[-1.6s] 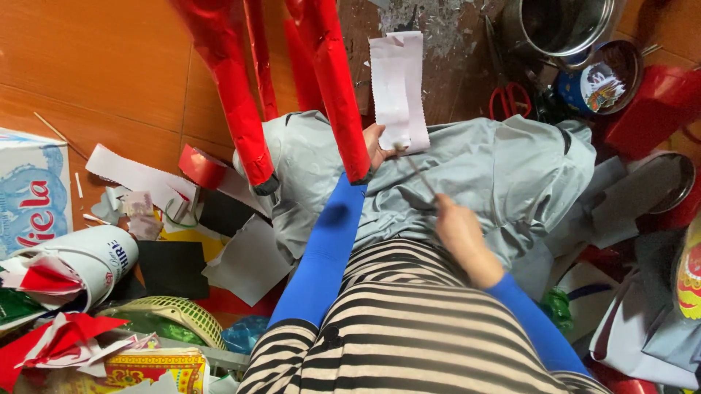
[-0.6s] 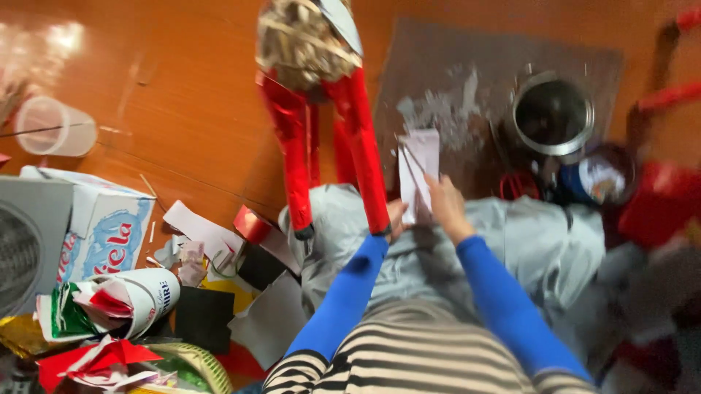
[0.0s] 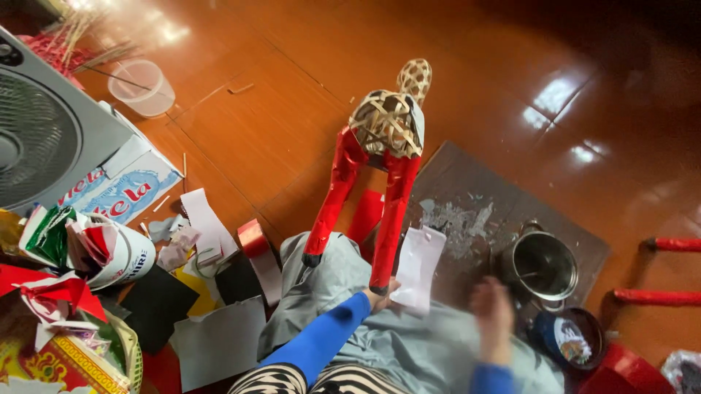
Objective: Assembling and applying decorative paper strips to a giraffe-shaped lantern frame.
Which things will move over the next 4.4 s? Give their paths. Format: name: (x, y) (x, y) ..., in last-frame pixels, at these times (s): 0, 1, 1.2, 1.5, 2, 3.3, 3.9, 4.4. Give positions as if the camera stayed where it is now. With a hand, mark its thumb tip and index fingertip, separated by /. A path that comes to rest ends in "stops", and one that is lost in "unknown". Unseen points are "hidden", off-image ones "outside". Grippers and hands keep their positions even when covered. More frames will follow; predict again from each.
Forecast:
red paper strip with white back: (417, 268) (418, 253) (420, 275) (421, 246) (392, 137) (412, 144) (412, 141) (386, 154)
left hand: (402, 283)/(408, 281) (414, 290)/(418, 277) (420, 288)/(428, 280) (407, 250)/(409, 238) (335, 138)/(342, 149) (357, 132)/(371, 134) (361, 136)/(381, 139) (322, 188)/(339, 191)
right hand: (499, 282)/(488, 277) (423, 287)/(428, 283) (429, 296)/(439, 272) (450, 281)/(453, 269) (448, 165)/(437, 168) (437, 169)/(410, 169) (439, 175)/(438, 159) (415, 240)/(414, 249)

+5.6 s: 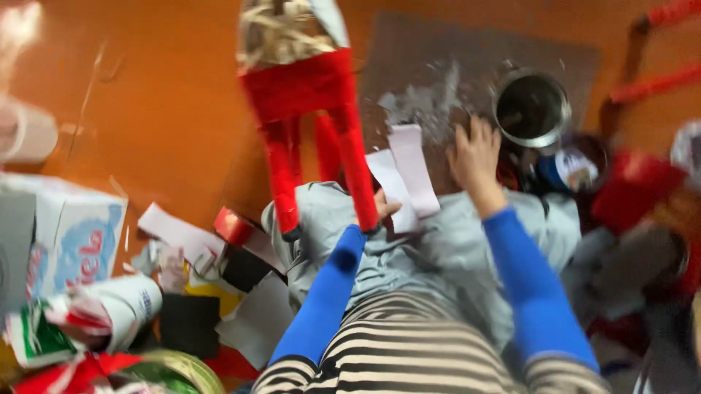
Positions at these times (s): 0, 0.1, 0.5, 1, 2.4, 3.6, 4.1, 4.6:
wooden glue stick: hidden hidden (509, 130) (495, 142) (403, 208) (402, 137) hidden hidden
red paper strip with white back: (391, 189) (387, 184) (400, 177) (385, 176) (386, 162) (386, 161) (387, 167) (377, 177)
left hand: (403, 205)/(402, 193) (399, 206)/(397, 184) (401, 204)/(395, 174) (388, 193)/(385, 180) (377, 182)/(384, 178) (379, 179)/(389, 174) (387, 206)/(379, 181) (385, 218)/(377, 207)
right hand: (450, 147)/(459, 125) (476, 133)/(486, 113) (493, 148)/(485, 136) (486, 182)/(499, 156) (434, 235)/(426, 225) (421, 173)/(410, 156) (482, 132)/(484, 125) (397, 201)/(399, 189)

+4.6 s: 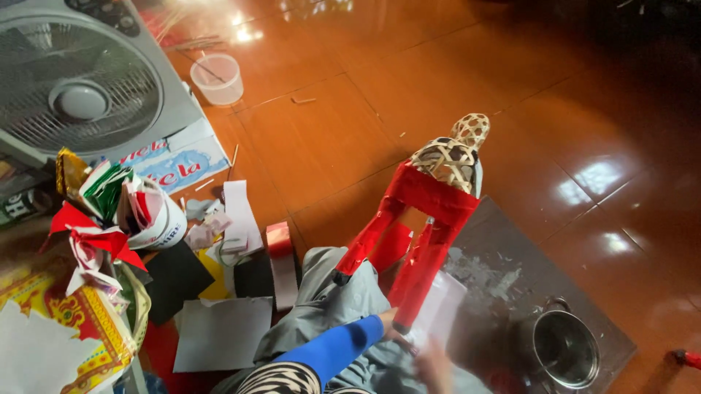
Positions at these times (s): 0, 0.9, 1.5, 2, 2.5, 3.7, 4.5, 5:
red paper strip with white back: (436, 310) (444, 302) (469, 342) (456, 229) (467, 183) (450, 191) (458, 183) (458, 183)
red paper strip with white back: hidden hidden hidden (455, 313) (455, 313) (455, 313) (455, 313) (474, 310)
left hand: (415, 347)/(415, 332) (422, 326)/(419, 328) (464, 341)/(473, 340) (398, 211)/(399, 204) (417, 160)/(432, 144) (407, 187)/(417, 178) (312, 242)/(322, 247) (424, 345)/(428, 346)
right hand: (430, 343)/(435, 335) (438, 332)/(445, 323) (460, 334)/(468, 318) (506, 253)/(498, 245) (510, 205)/(500, 207) (491, 218)/(463, 210) (463, 339)/(457, 334) (449, 334)/(450, 334)

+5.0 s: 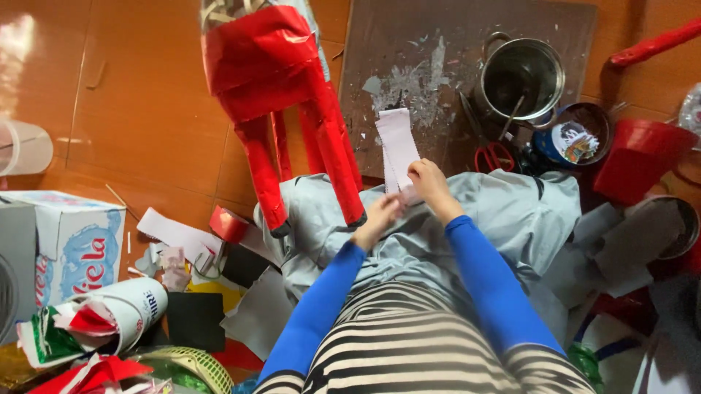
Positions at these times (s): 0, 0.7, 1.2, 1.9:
wooden glue stick: (512, 117) (532, 93) (489, 112) (405, 164)
left hand: (398, 201)/(403, 195) (409, 185)/(398, 186) (396, 188)/(390, 181) (391, 196)/(398, 186)
right hand: (409, 173)/(410, 172) (527, 126)/(533, 115) (489, 152)/(479, 147) (431, 196)/(422, 180)

